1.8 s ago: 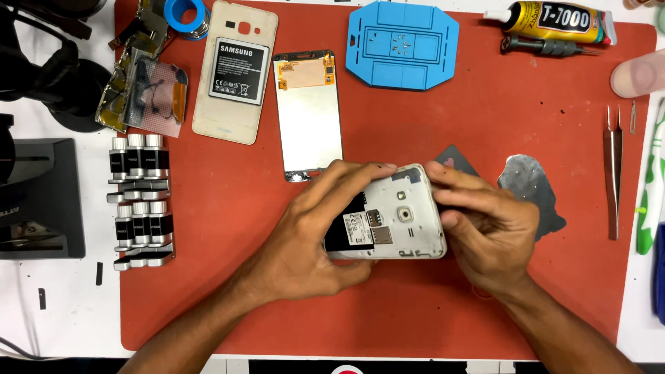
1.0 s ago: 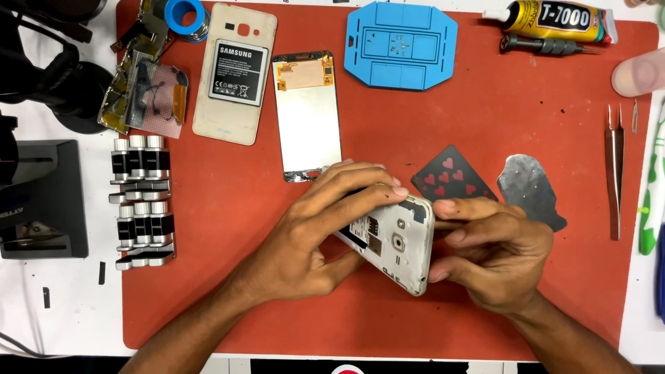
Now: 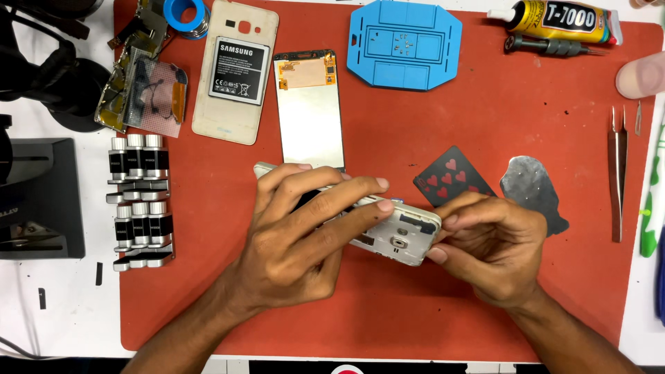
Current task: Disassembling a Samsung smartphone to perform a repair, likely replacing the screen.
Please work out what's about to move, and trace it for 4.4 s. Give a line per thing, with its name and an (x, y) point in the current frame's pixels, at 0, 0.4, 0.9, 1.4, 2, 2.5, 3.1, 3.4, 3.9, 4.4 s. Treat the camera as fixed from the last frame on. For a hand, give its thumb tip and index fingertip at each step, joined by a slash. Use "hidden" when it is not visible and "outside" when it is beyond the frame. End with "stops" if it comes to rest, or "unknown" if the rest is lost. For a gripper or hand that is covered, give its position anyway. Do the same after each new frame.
Samsung phone body: (351, 213) (353, 208) (380, 185) (367, 186) (390, 214) (405, 236) (403, 235) (411, 230) (410, 243) (407, 244)
left hand: (331, 209)/(387, 205) (334, 208)/(361, 183) (351, 195)/(302, 118) (331, 178)/(298, 143) (317, 194)/(308, 187) (351, 237)/(340, 250) (342, 235)/(331, 257) (357, 239)/(350, 240) (351, 253)/(340, 265) (348, 254)/(339, 270)
right hand: (432, 252)/(449, 225) (429, 236)/(450, 187) (452, 192)/(465, 169) (430, 200)/(443, 170) (406, 228)/(453, 227) (413, 249)/(448, 263) (411, 249)/(443, 267) (420, 249)/(447, 266) (427, 259)/(448, 281) (416, 263)/(448, 281)

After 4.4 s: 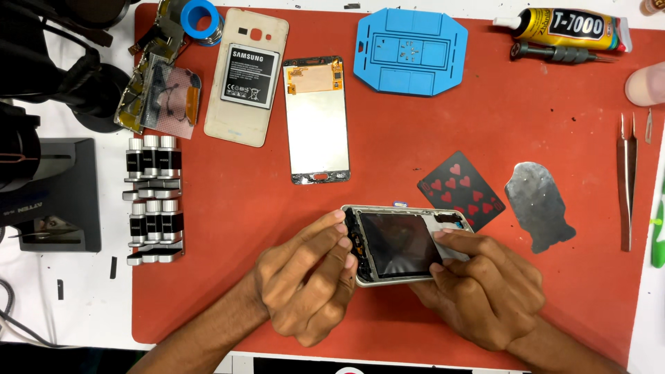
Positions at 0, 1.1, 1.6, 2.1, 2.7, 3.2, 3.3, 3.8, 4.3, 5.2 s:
Samsung phone body: (409, 245) (432, 231) (414, 210) (398, 220) (407, 232) (402, 239) (400, 240) (401, 242) (400, 245) (422, 219)
left hand: (350, 253)/(341, 269) (358, 279)/(347, 263) (357, 208)/(358, 185) (364, 205)/(372, 188) (364, 208)/(380, 213) (367, 206)/(380, 230) (366, 206)/(379, 230) (369, 207)/(379, 232) (371, 207)/(381, 205) (393, 235)/(402, 195)
right hand: (418, 264)/(450, 283) (446, 251)/(453, 279) (413, 233)/(415, 267) (371, 232)/(404, 189) (383, 229)/(402, 208) (401, 219)/(399, 211) (399, 219)/(400, 211) (402, 218)/(398, 210) (399, 213)/(392, 207) (426, 199)/(430, 179)

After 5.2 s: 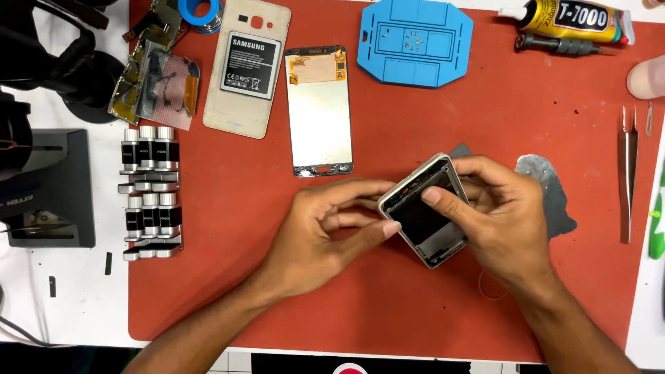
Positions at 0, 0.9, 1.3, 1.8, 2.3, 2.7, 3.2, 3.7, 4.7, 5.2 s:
Samsung phone body: (424, 212) (406, 224) (397, 232) (387, 235) (364, 212) (360, 202) (379, 203) (374, 204) (380, 220) (377, 218)
thin metal pry sheet: (545, 194) (545, 194) (545, 194) (545, 194) (545, 194) (541, 198) (537, 196) (473, 206) (466, 205) (462, 201)
left hand: (396, 228)/(404, 188) (370, 196)/(395, 179) (360, 205)/(388, 196) (376, 197)/(391, 191) (412, 250)/(381, 154) (394, 221)/(382, 153) (419, 220)/(407, 160) (420, 223)/(407, 166) (411, 227)/(421, 193) (421, 229)/(415, 192)
right hand: (427, 192)/(431, 172) (427, 204)/(426, 175) (423, 221)/(411, 192) (434, 204)/(414, 199) (426, 197)/(416, 181) (512, 188)/(540, 168) (501, 200)/(556, 168) (440, 190)/(445, 194) (449, 199)/(465, 217) (446, 192)/(460, 208)

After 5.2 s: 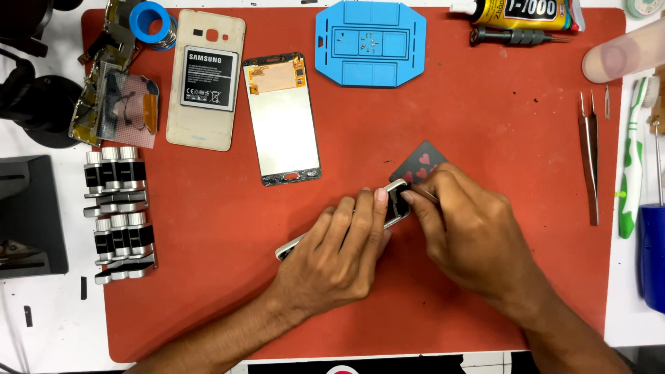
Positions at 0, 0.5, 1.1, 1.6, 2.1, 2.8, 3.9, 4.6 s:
Samsung phone body: (346, 221) (347, 224) (349, 226) (347, 223) (346, 226) (348, 229) (349, 238) (341, 224)
thin metal pry sheet: (426, 197) (436, 197) (439, 197) (439, 201) (437, 199) (441, 201) (448, 205) (429, 198)
left hand: (390, 228)/(381, 192) (390, 229)/(384, 193) (391, 232)/(384, 196) (394, 229)/(383, 194) (393, 228)/(386, 200) (394, 233)/(387, 204) (383, 240)/(400, 224) (381, 222)/(377, 202)
right hand: (415, 189)/(429, 204) (416, 196)/(440, 204) (416, 201)/(425, 203) (410, 201)/(424, 206) (415, 194)/(431, 206) (416, 203)/(428, 208) (419, 216)/(431, 224) (414, 196)/(418, 196)

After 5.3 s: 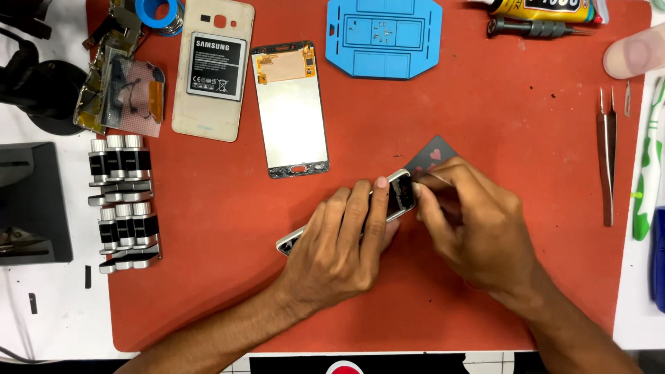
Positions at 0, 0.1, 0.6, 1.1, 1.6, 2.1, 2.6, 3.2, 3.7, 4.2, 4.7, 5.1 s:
Samsung phone body: (349, 216) (349, 216) (352, 218) (354, 222) (353, 218) (357, 179) (345, 162) (354, 214) (361, 230) (361, 235) (363, 234) (363, 229)
thin metal pry sheet: (439, 190) (445, 195) (453, 199) (456, 203) (442, 196) (464, 177) (454, 180) (437, 198) (415, 203) (407, 212) (419, 212) (431, 210)
left hand: (399, 218)/(379, 182) (400, 219)/(380, 181) (402, 227)/(385, 186) (408, 230)/(388, 191) (342, 189)/(361, 167) (310, 164)/(320, 143) (303, 159)/(308, 101) (336, 183)/(330, 207) (350, 199)/(356, 199) (349, 207)/(357, 185) (356, 213)/(365, 187) (358, 209)/(377, 188)
right hand: (423, 184)/(428, 186) (423, 181)/(428, 186) (423, 186)/(432, 195) (427, 197)/(434, 202) (413, 190)/(413, 186) (430, 160)/(440, 162) (428, 160)/(436, 164) (413, 195)/(431, 206) (392, 202)/(397, 205) (393, 205)/(402, 216) (397, 210)/(403, 208) (401, 212)/(406, 205)

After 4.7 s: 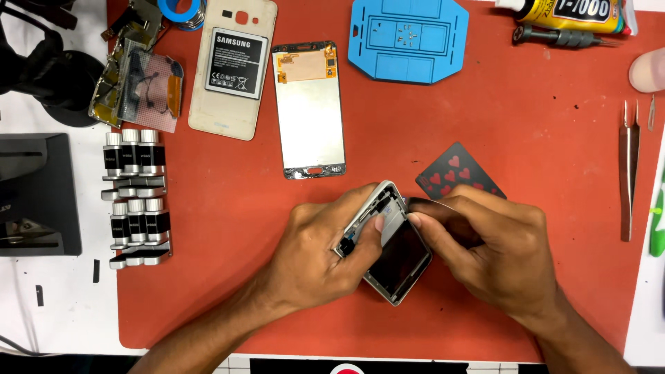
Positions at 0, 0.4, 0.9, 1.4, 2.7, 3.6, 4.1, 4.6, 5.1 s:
Samsung phone body: (383, 241) (385, 236) (375, 242) (382, 216) (380, 212) (377, 191) (379, 204) (379, 211) (391, 218)
thin metal pry sheet: (439, 220) (452, 218) (446, 222) (449, 200) (446, 152) stops
left hand: (378, 219)/(386, 193) (382, 216)/(399, 194) (370, 201)/(398, 197) (381, 209)/(381, 172) (394, 259)/(408, 240) (375, 209)/(335, 130) (378, 206)/(339, 168) (374, 209)/(346, 215) (371, 212)/(350, 240)
right hand: (417, 217)/(422, 215) (421, 219)/(426, 213) (417, 221)/(425, 226) (419, 197)/(436, 218) (519, 209)/(454, 171) (442, 196)/(439, 162) (410, 206)/(422, 155) (393, 219)/(417, 176) (400, 213)/(421, 182)

